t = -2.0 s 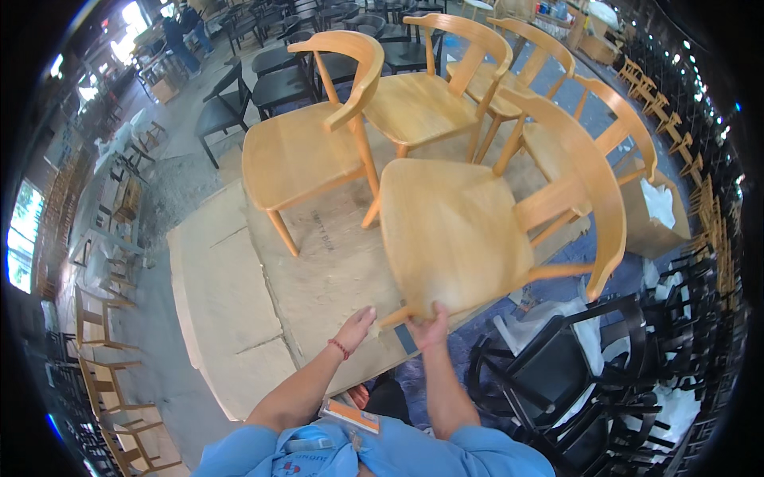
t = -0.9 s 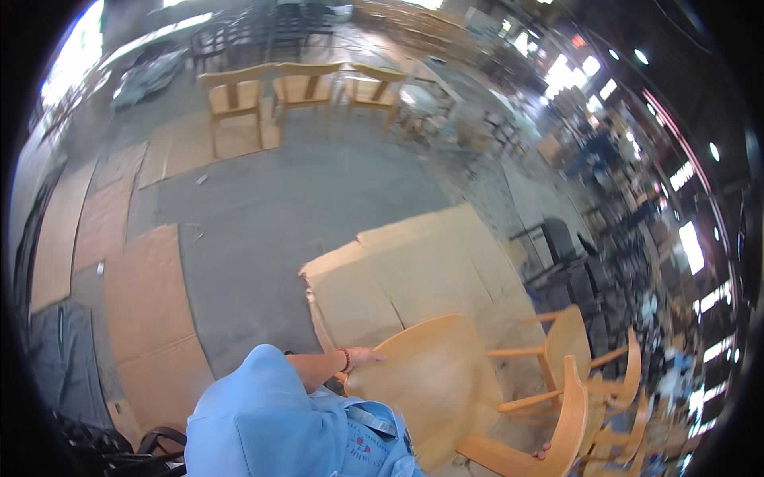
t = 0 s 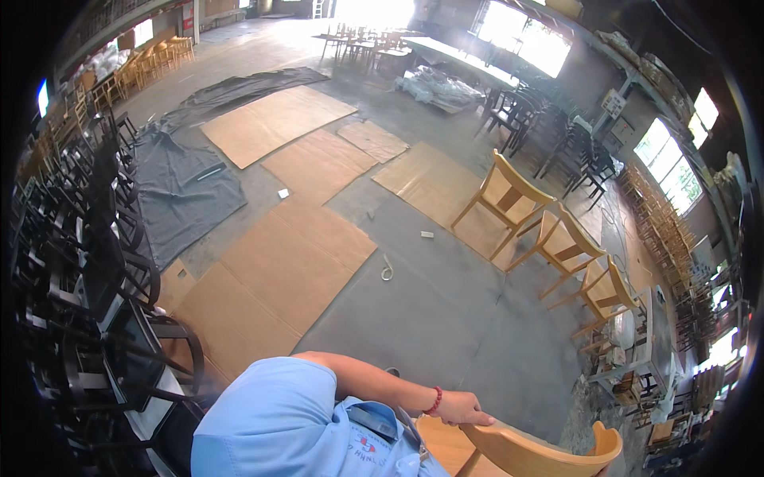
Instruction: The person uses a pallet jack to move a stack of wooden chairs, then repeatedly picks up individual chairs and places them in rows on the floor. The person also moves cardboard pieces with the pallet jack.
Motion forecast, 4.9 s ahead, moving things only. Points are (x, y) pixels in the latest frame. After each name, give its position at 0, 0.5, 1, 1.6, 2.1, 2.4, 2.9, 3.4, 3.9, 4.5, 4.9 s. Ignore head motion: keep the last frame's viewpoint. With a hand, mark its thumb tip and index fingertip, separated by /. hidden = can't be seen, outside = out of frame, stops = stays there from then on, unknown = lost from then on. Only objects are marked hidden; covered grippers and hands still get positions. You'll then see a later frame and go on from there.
light wooden chair: (489, 451) (523, 342) (462, 186) (419, 172) (438, 148) (448, 131) (450, 136) (454, 136) (459, 139) stops
left hand: (491, 422)/(470, 429) (508, 286)/(494, 304) (431, 169)/(431, 173) (375, 163)/(370, 166) (390, 126)/(389, 127) (409, 114)/(408, 114) (419, 118)/(416, 120) (420, 117)/(418, 118) (444, 153)/(441, 158) (505, 253)/(501, 255) (504, 307)/(501, 308)
right hand: (598, 408)/(588, 404) (632, 347)/(621, 347) (550, 206)/(528, 205) (478, 189)/(467, 199) (478, 162)/(478, 163) (486, 148)/(487, 149) (483, 160)/(486, 163) (481, 161)/(490, 165) (470, 247)/(467, 251) (452, 336)/(450, 341) (377, 351)/(377, 349)

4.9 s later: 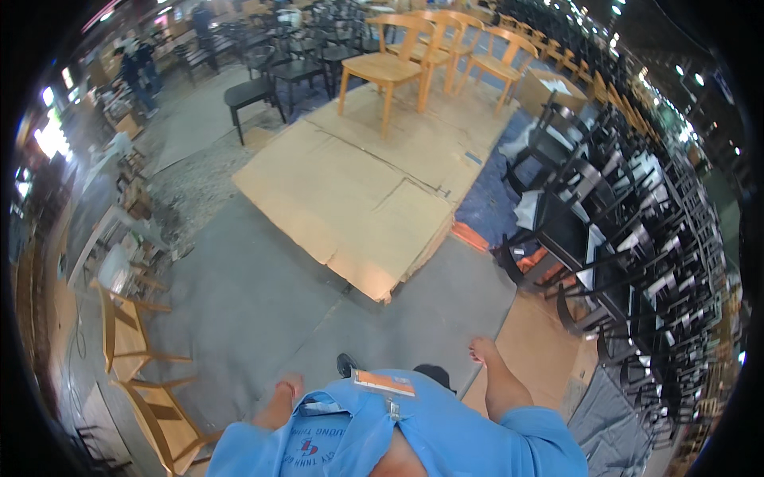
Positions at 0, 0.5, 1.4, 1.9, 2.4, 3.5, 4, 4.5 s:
light wooden chair: (384, 66) (384, 66) (384, 66) (384, 66) (371, 70) stops
left hand: (302, 387)/(302, 386) (377, 234)/(376, 236) (435, 153)/(435, 159) (434, 124)/(429, 131) (428, 35)/(418, 39) (418, 36)/(411, 41) stops
right hand: (469, 344)/(465, 346) (501, 329)/(497, 332) (517, 188)/(514, 193) (465, 117)/(463, 119) (503, 161)/(507, 160) (496, 77)/(492, 81) (496, 82)/(493, 84) (478, 93)/(475, 94)

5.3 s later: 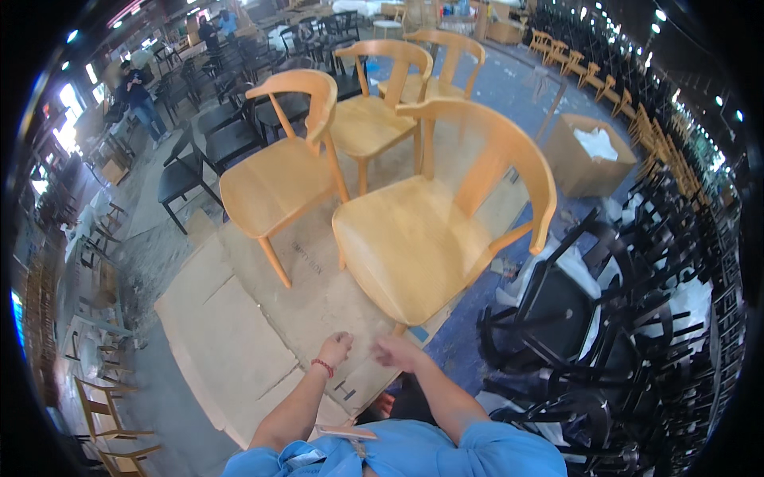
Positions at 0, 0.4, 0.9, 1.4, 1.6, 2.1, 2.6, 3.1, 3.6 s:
light wooden chair: (424, 238) (428, 234) (391, 286) (295, 372) (252, 408) (226, 435) (193, 466) hidden hidden
left hand: (352, 334)/(352, 337) (392, 294)/(398, 295) (359, 356)/(359, 359) (266, 423)/(256, 413) outside/(266, 439) outside outside unknown
right hand: (378, 337)/(371, 340) (566, 241)/(548, 246) (536, 184)/(507, 196) (343, 273)/(334, 258) (222, 364)/(223, 345) (97, 323)/(130, 302) (67, 372)/(91, 389) unknown

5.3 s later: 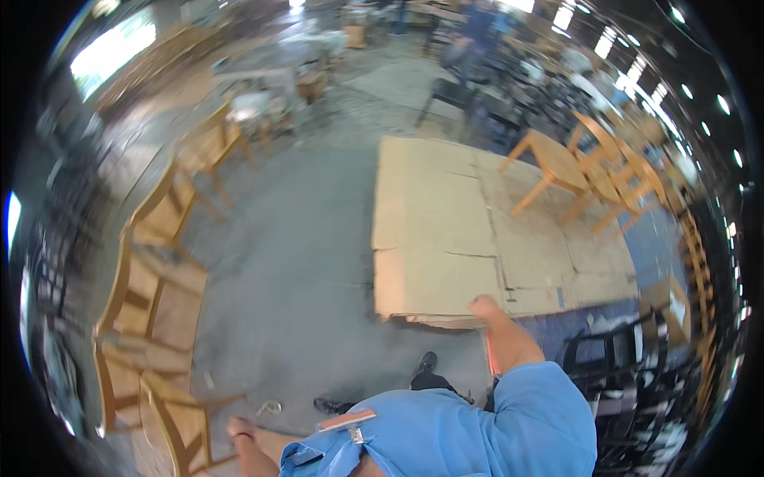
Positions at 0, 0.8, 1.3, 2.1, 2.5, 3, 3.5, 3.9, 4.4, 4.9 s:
light wooden chair: (559, 161) (559, 161) (568, 163) (558, 182) (537, 225) (488, 241) (437, 245) (351, 244) (195, 293) (200, 310)
left hand: (250, 416)/(245, 413) (534, 218)/(528, 226) (557, 162)/(548, 165) (544, 188)/(538, 191) (495, 231)/(488, 234) (420, 276)/(420, 280) (372, 289)/(374, 292) (295, 313)/(304, 312) (156, 351)/(167, 333) (188, 359)/(191, 364)
right hand: (468, 308)/(472, 312) (528, 390)/(524, 392) (540, 381)/(532, 388) (547, 360)/(542, 366) (609, 254)/(596, 251) (586, 189)/(569, 183) (515, 150)/(492, 151) (406, 121)/(382, 130) (221, 215)/(218, 230) (235, 246)/(241, 249)

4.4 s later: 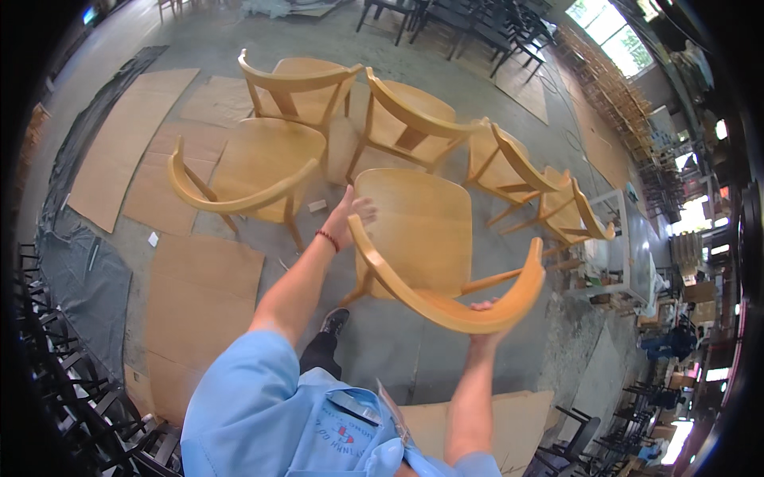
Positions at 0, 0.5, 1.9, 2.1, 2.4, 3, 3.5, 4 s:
light wooden chair: (420, 244) (396, 242) (372, 197) (386, 191) (386, 212) stops
left hand: (342, 189)/(367, 204) (335, 228)/(328, 229) (316, 179)/(312, 171) (321, 176)/(317, 159) (439, 211)/(442, 193) (520, 307)/(515, 301) (575, 303)/(571, 300) (609, 359)/(607, 358)
right hand: (514, 305)/(498, 299) (471, 291)/(466, 293) (447, 280)/(451, 285) (445, 393)/(442, 396) (401, 443)/(399, 445) (566, 380)/(564, 376) (513, 416)/(514, 414) (548, 401)/(546, 400)

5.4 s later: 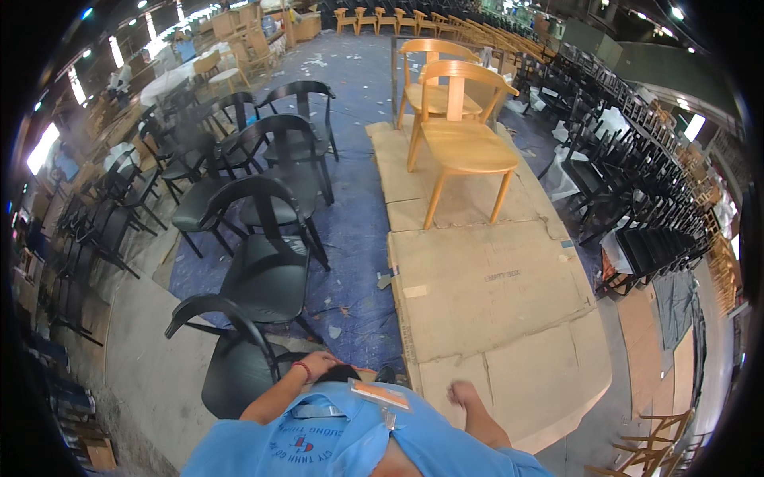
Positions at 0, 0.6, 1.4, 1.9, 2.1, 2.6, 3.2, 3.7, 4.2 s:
light wooden chair: (468, 143) (468, 143) (456, 155) (512, 258) (546, 326) (550, 365) (563, 315) (567, 287) (558, 284)
light wooden chair: (437, 95) (437, 95) (437, 95) (437, 95) (437, 95) (437, 95) (437, 95) (432, 93) (455, 108)
left hand: (340, 362)/(340, 362) (342, 261)/(343, 266) (401, 79)/(408, 88) (488, 142)/(490, 159) (553, 223)/(555, 232) (575, 290)/(583, 281) (437, 150)/(438, 155) (437, 114)/(440, 116) (452, 136)/(455, 139)
right hand: (451, 390)/(449, 392) (451, 194)/(450, 205) (468, 197)/(469, 202) (530, 339)/(523, 343) (544, 408)/(538, 414) (530, 444)/(536, 459) (599, 320)/(596, 340) (582, 286)/(588, 301) (580, 271)/(585, 288)

